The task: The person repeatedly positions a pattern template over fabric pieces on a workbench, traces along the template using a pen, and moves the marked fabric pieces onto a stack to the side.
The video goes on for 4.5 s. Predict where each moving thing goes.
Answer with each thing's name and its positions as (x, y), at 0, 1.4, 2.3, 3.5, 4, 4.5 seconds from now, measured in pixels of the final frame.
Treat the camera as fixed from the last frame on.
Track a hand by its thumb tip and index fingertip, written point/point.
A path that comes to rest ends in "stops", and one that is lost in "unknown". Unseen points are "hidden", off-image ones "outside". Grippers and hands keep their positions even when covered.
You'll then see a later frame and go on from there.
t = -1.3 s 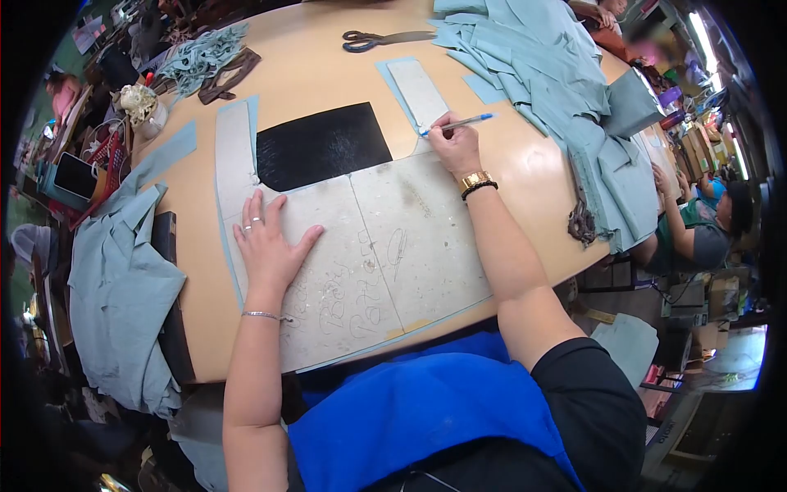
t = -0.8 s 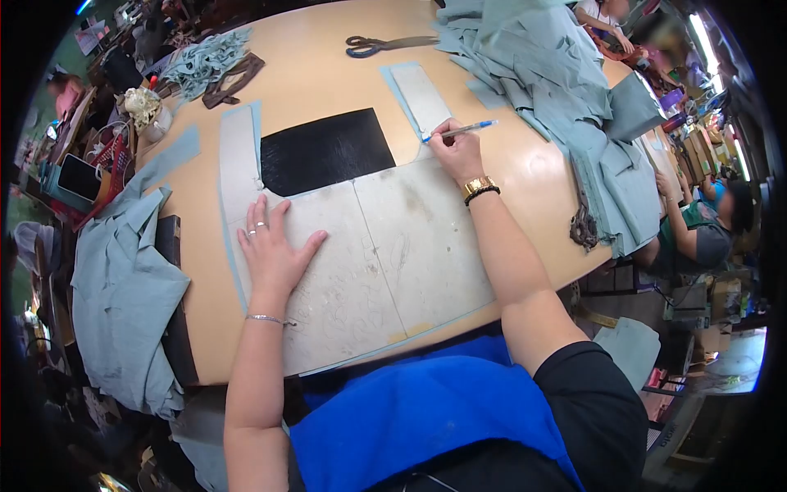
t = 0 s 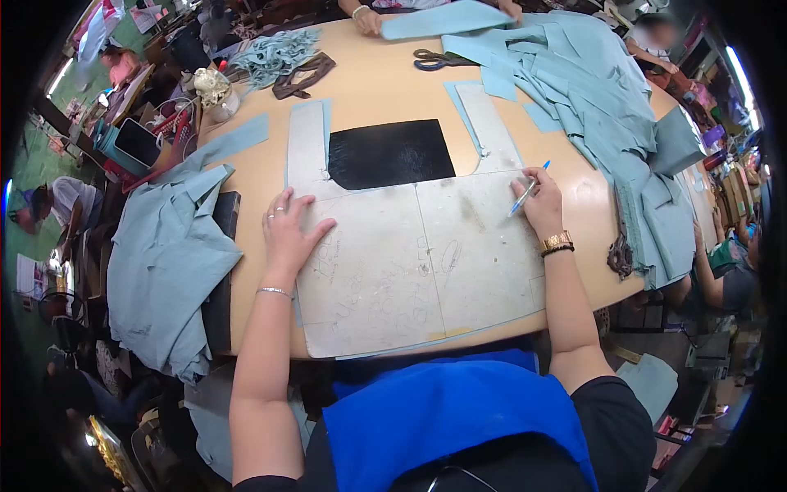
grey cardboard pattern template: (424, 246) (424, 248) (408, 253) (408, 253) (441, 267) (553, 196)
blue ballpoint pen: (530, 189) (533, 191) (360, 150) (356, 155) (549, 219) (678, 239)
light blue fabric piece: (326, 121) (326, 121) (326, 121) (326, 121) (326, 121) (382, 263)
right hand: (517, 181)/(525, 173) (514, 189)/(525, 178) (336, 170)/(339, 169) (335, 173)/(337, 171) (533, 215)/(546, 195) (661, 215)/(663, 207)

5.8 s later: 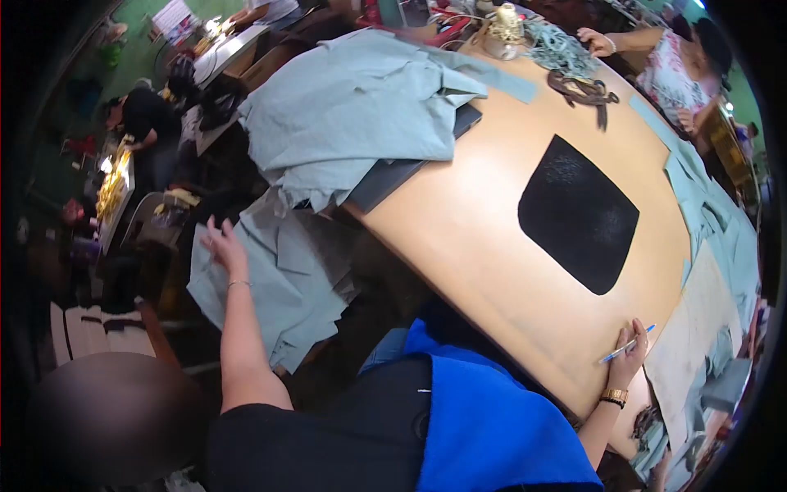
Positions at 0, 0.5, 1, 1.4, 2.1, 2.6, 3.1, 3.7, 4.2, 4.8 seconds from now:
grey cardboard pattern template: (691, 326) (691, 326) (691, 326) (691, 326) (691, 326) (691, 326) (691, 326) (703, 336) (733, 301) (604, 275)
blue ballpoint pen: (627, 344) (628, 343) (590, 339) (675, 406) hidden (626, 358) (652, 406) hidden hidden hidden
light blue fabric piece: (357, 111) (379, 94) (519, 239) (537, 349) (678, 105) (576, 242) (560, 282) (585, 140) stops
left hand: (230, 222)/(211, 217) (365, 111)/(356, 101) (541, 317)/(558, 314) (458, 324)/(466, 317) (675, 31)/(675, 23) (512, 246)/(533, 245) (490, 310)/(496, 286) (494, 316)/(493, 285) (534, 261)/(537, 242) (530, 206)/(522, 182)
right hand: (625, 333)/(635, 322) (627, 333)/(637, 323) (585, 329)/(590, 313) (653, 402)/(660, 388) unknown

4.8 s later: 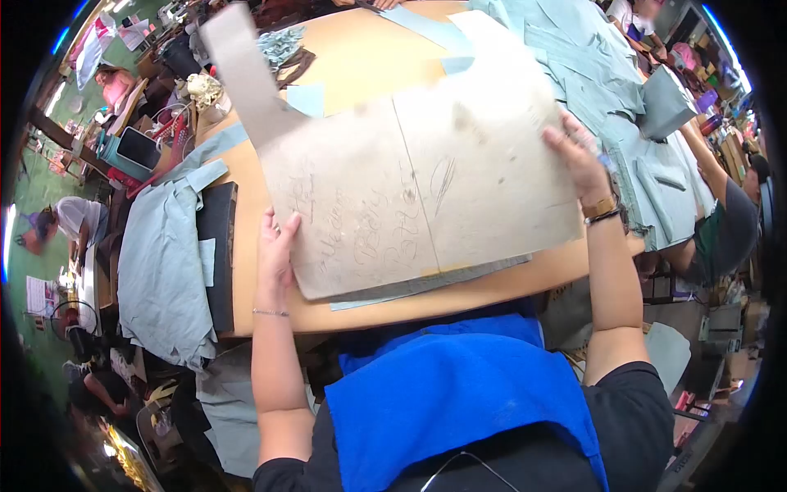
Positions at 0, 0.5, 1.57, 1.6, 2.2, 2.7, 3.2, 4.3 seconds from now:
grey cardboard pattern template: (416, 184) (415, 205) (412, 211) (411, 210) (407, 209) (416, 207) (414, 214) (414, 214)
blue ballpoint pen: hidden (535, 182) (535, 173) (536, 174) (540, 176) (544, 166) (485, 137) (433, 137)
left hand: (300, 215)/(287, 201) (310, 234)/(295, 218) (302, 233)/(287, 217) (301, 233)/(286, 218) (305, 235)/(286, 217) (323, 214)/(304, 191) (390, 174)/(386, 147) (380, 176)/(368, 156)
right hand: (544, 133)/(539, 114) (510, 181)/(523, 156) (518, 174)/(524, 160) (519, 174)/(524, 160) (521, 170)/(526, 157) (526, 150)/(526, 146) (457, 130)/(452, 124) (408, 143)/(409, 142)

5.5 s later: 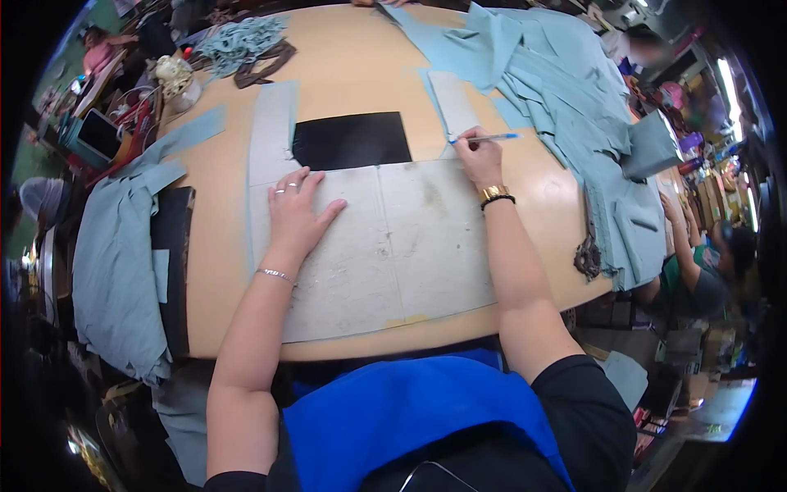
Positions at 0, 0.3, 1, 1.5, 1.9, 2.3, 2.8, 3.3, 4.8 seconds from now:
grey cardboard pattern template: (385, 236) (385, 236) (385, 236) (385, 236) (385, 236) (389, 238) (409, 259) (533, 141) (533, 141)
blue ballpoint pen: (487, 138) (491, 133) (318, 135) (318, 137) (326, 131) (515, 223) (556, 248) (587, 235) (492, 236)
light blue fabric piece: (294, 105) (294, 105) (294, 105) (294, 105) (294, 105) (294, 105) (294, 105) (368, 224) (197, 457)
left hand: (340, 203)/(319, 176) (327, 207)/(303, 178) (330, 206)/(297, 174) unknown
right hand: (459, 139)/(461, 140) (459, 130)/(459, 131) (296, 153)/(301, 152) (297, 154)/(302, 152) (304, 147)/(307, 146) (503, 207)/(506, 198) (534, 228)/(538, 215) (594, 210)/(599, 191) (474, 225)/(475, 205)

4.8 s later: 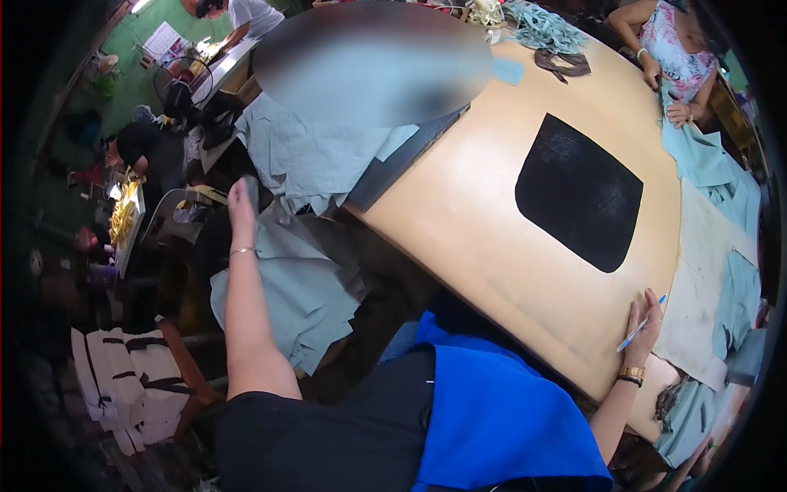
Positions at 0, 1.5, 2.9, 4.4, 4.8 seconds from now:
blue ballpoint pen: (642, 323) (618, 351) (700, 366) (653, 325) (668, 378)
light blue fabric piece: (314, 141) (587, 211) (619, 268) (602, 220) (594, 259)
left hand: (244, 180)/(245, 179) (578, 285)/(591, 279) (519, 228)/(529, 222) (511, 225)/(517, 222) (493, 273)/(501, 270)
right hand: (638, 305)/(648, 292) (601, 335)/(635, 315) (696, 339)/(705, 326) (655, 315)/(659, 306) (671, 365)/(683, 366)

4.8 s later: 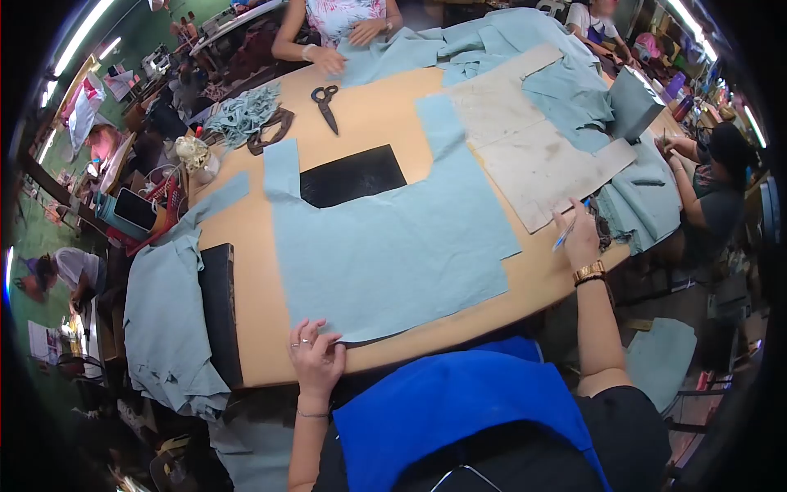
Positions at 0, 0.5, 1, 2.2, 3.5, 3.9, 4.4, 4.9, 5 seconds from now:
grey cardboard pattern template: (526, 145) (518, 127) (576, 69) (397, 252) (395, 255) (383, 257) (384, 256) (366, 272) (366, 272)
blue ballpoint pen: (569, 225) (613, 194) (677, 139) (520, 230) (500, 248) (512, 250) (513, 243) (425, 242) (440, 228)
light blue fabric piece: (393, 252) (411, 327) stops
left hand: (336, 343)/(336, 337) (350, 343)/(347, 339) (352, 339)/(344, 332) (301, 294)/(282, 283) (296, 295)/(281, 281) (290, 294)/(281, 282) (306, 294)/(285, 273) (493, 303)/(481, 264) (495, 300)/(481, 262)
right hand: (559, 216)/(571, 203) (577, 174)/(574, 174) (642, 74)/(643, 57) (496, 230)/(504, 210) (501, 240)/(500, 234) (500, 239)/(498, 232) (493, 233)/(494, 219) (380, 231)/(385, 200) (395, 215)/(393, 191)

